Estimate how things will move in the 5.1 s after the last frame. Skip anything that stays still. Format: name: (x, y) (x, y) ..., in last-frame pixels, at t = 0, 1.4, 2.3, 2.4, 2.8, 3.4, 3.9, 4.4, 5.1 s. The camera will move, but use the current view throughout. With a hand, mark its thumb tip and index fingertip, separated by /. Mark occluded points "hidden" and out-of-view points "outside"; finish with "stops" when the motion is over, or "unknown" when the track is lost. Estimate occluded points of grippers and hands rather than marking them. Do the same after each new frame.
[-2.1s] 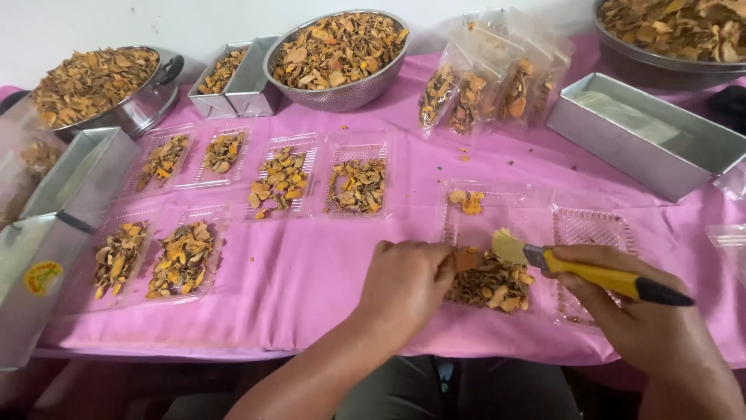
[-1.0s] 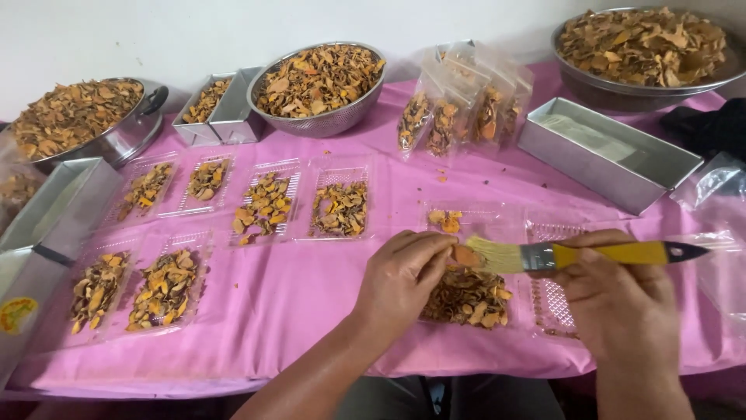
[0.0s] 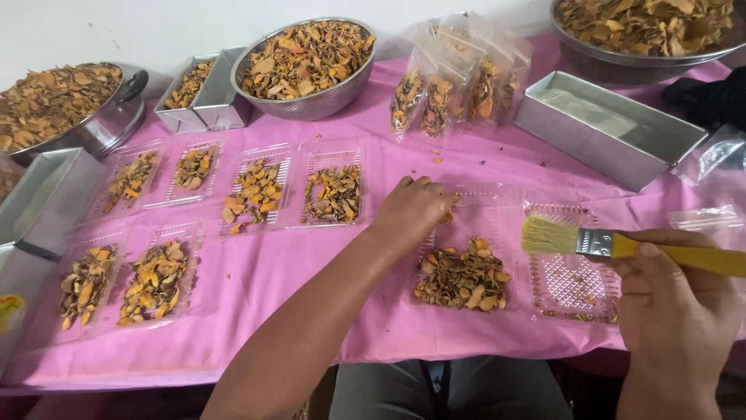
yellow-handled paintbrush: (641, 250) (606, 260) (618, 259) (617, 259) (611, 262) (607, 261) (568, 275) (551, 279) (607, 268)
small dried root slice: hidden (471, 223) (446, 199) hidden hidden hidden hidden hidden hidden
small dried root slice: hidden hidden hidden hidden hidden hidden (462, 253) (452, 251) (451, 202)
left hand: (433, 215)/(446, 209) (472, 231)/(478, 223) (433, 204)/(439, 211) (431, 207)/(438, 218) (465, 253)/(462, 267) (445, 241)/(476, 224) (465, 255)/(460, 222) (452, 255)/(456, 228) (431, 204)/(438, 214)
right hand: (645, 246)/(643, 243) (600, 263)/(600, 243) (609, 255)/(610, 246) (606, 257)/(612, 244) (601, 260)/(605, 248) (597, 261)/(600, 247) (552, 278)/(552, 262) (538, 282)/(532, 265) (593, 266)/(595, 253)

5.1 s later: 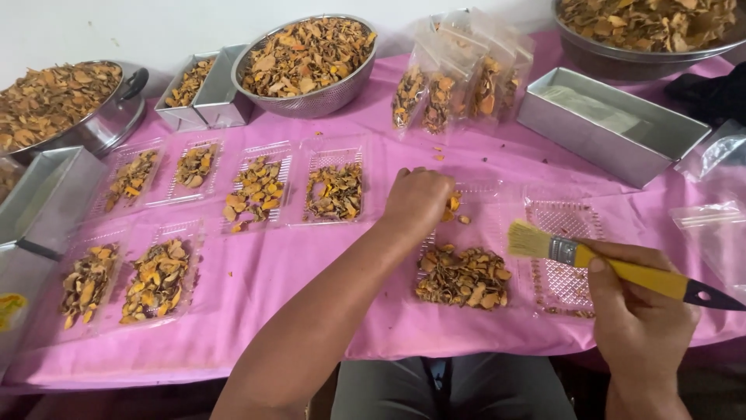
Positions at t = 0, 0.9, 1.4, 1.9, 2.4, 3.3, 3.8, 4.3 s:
yellow-handled paintbrush: (608, 264) (628, 270) (618, 274) (590, 294) (598, 282) (619, 277) (635, 279) (634, 288)
small dried root slice: hidden hidden hidden (470, 257) (468, 254) (435, 190) hidden hidden
left hand: (432, 202)/(439, 211) (480, 290)/(480, 294) (450, 269)/(474, 283) (458, 268)/(448, 276) (462, 260)/(466, 246) (434, 188)/(439, 182) (453, 233)/(466, 250) (448, 277)/(460, 293)
right hand: (594, 262)/(597, 249) (617, 263)/(624, 250) (606, 271)/(609, 255) (576, 295)/(575, 278) (589, 284)/(588, 270) (608, 274)/(605, 259) (625, 275)/(628, 260) (621, 282)/(621, 270)

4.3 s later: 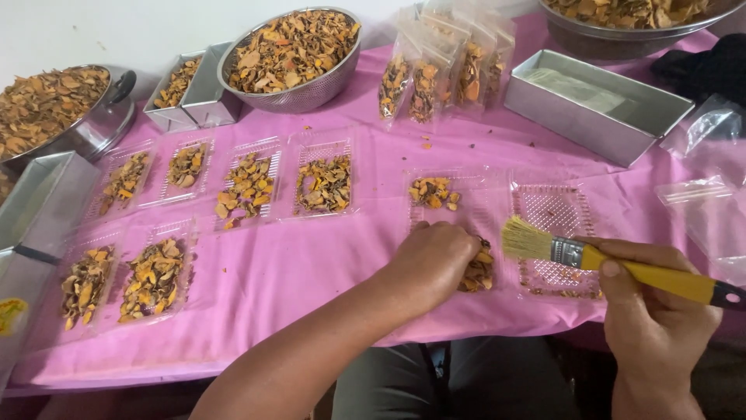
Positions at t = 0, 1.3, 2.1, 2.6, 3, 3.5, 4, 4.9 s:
yellow-handled paintbrush: (618, 264) (612, 263) (614, 268) (603, 269) (599, 270) (592, 271) (566, 275) (560, 253)
left hand: (439, 262)/(450, 277) (406, 186)/(416, 191) (456, 269)/(456, 279) (439, 244)/(473, 238) (422, 244)/(471, 237) (411, 251)/(430, 265) (446, 254)/(450, 262) (449, 249)/(456, 241)
right hand: (605, 259)/(605, 246) (602, 261)/(604, 249) (606, 265)/(608, 251) (594, 267)/(596, 253) (591, 267)/(590, 255) (585, 270)/(585, 258) (554, 277)/(557, 261) (547, 251)/(544, 243)

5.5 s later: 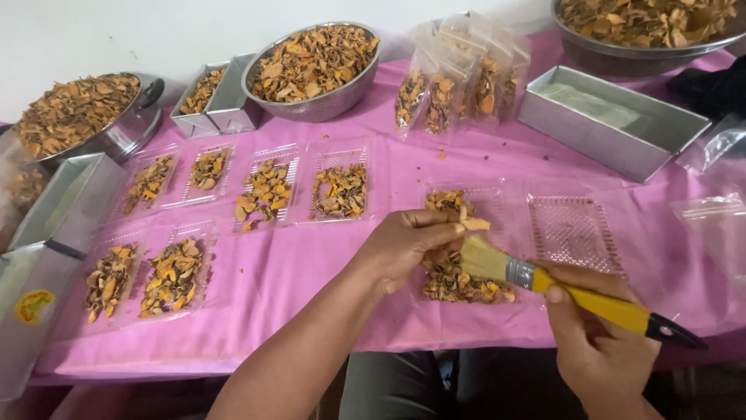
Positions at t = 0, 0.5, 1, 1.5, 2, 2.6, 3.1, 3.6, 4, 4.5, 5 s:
yellow-handled paintbrush: (565, 289) (619, 261) (623, 265) (622, 269) (612, 273) (567, 279) (571, 262) (584, 264) (605, 265) (561, 269) (590, 268)
pale dried root slices: (472, 222) (462, 192) (458, 210) (458, 210) (458, 210) (458, 210) (458, 210) (458, 210) (458, 210) hidden hidden
small dried root slice: hidden hidden hidden hidden hidden (458, 251) (457, 247) (457, 246) (460, 246) (459, 215) (468, 202)
left hand: (459, 230)/(463, 221) (453, 193)/(459, 192) (420, 205)/(441, 211) (455, 268)/(488, 242) (445, 252)/(483, 243) (457, 258)/(464, 241) (454, 253)/(459, 235) (451, 253)/(453, 236) (454, 252)/(452, 231) (457, 223)/(447, 209) (465, 208)/(461, 189)
right hand: (553, 291)/(553, 270) (608, 261)/(612, 245) (612, 261)/(617, 250) (611, 266)/(617, 253) (599, 268)/(606, 252) (554, 283)/(553, 269) (562, 264)/(559, 252) (569, 267)/(570, 254) (596, 267)/(597, 258) (558, 271)/(556, 263) (592, 274)/(591, 265)

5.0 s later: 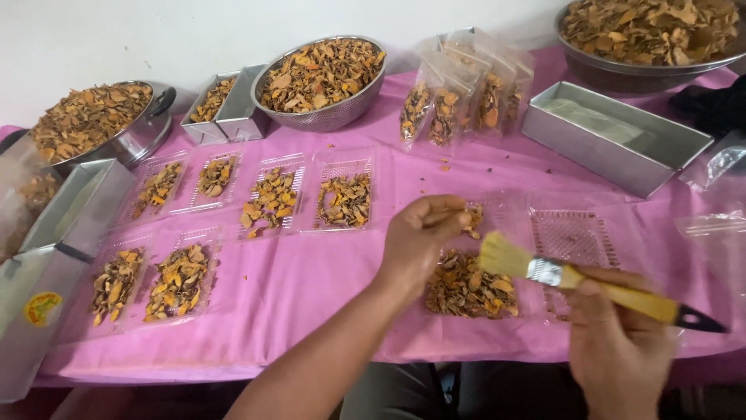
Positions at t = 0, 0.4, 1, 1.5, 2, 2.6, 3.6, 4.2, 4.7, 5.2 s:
yellow-handled paintbrush: (592, 283) (631, 284) (581, 269) (582, 274) (575, 269) (588, 274) (598, 278) (595, 280) (588, 282) (568, 277)
bunch of brown dried root slices: hidden hidden hidden hidden hidden hidden hidden hidden (450, 264) (460, 251)
left hand: (467, 221)/(464, 203) (461, 219)/(461, 207) (452, 269)/(455, 277) (449, 262)/(457, 267) (466, 274)/(474, 287) (466, 262)/(468, 284) (434, 267)/(449, 279) (428, 268)/(442, 286) (434, 262)/(455, 259) (460, 259)/(463, 240)
right hand: (594, 290)/(592, 281) (629, 283)/(633, 270) (570, 267)/(573, 253) (571, 274)/(575, 262) (563, 268)/(565, 257) (576, 272)/(583, 259) (584, 275)/(590, 264) (582, 279)/(589, 267) (574, 282)/(581, 268) (554, 278)/(557, 263)

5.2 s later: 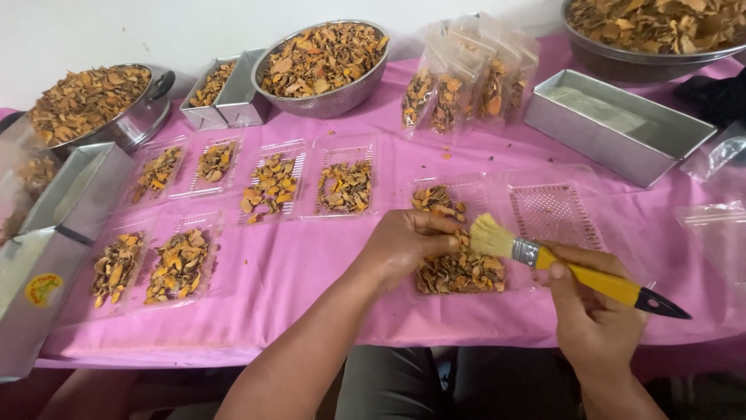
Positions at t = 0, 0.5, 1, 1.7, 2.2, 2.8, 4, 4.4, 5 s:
yellow-handled paintbrush: (568, 266) (552, 268) (566, 281) (585, 266) (600, 236) (585, 251) (625, 274) (622, 275) (609, 280)
bunch of brown dried root slices: (460, 239) (457, 237) (455, 222) (461, 235) (469, 234) (465, 217) (461, 206) (442, 199) (442, 199)
left hand: (460, 247)/(464, 228) (458, 243)/(460, 224) (445, 231)/(447, 214) (453, 239)/(453, 224) (462, 241)/(462, 226) (458, 224)/(456, 208) (452, 226)/(459, 215) (455, 245)/(451, 243) (455, 256)/(457, 268)
right hand: (553, 266)/(557, 252) (536, 274)/(540, 258) (550, 281)/(556, 268) (576, 267)/(573, 252) (598, 237)/(600, 225) (580, 250)/(578, 240) (610, 269)/(619, 256) (611, 270)/(618, 257) (599, 275)/(603, 264)

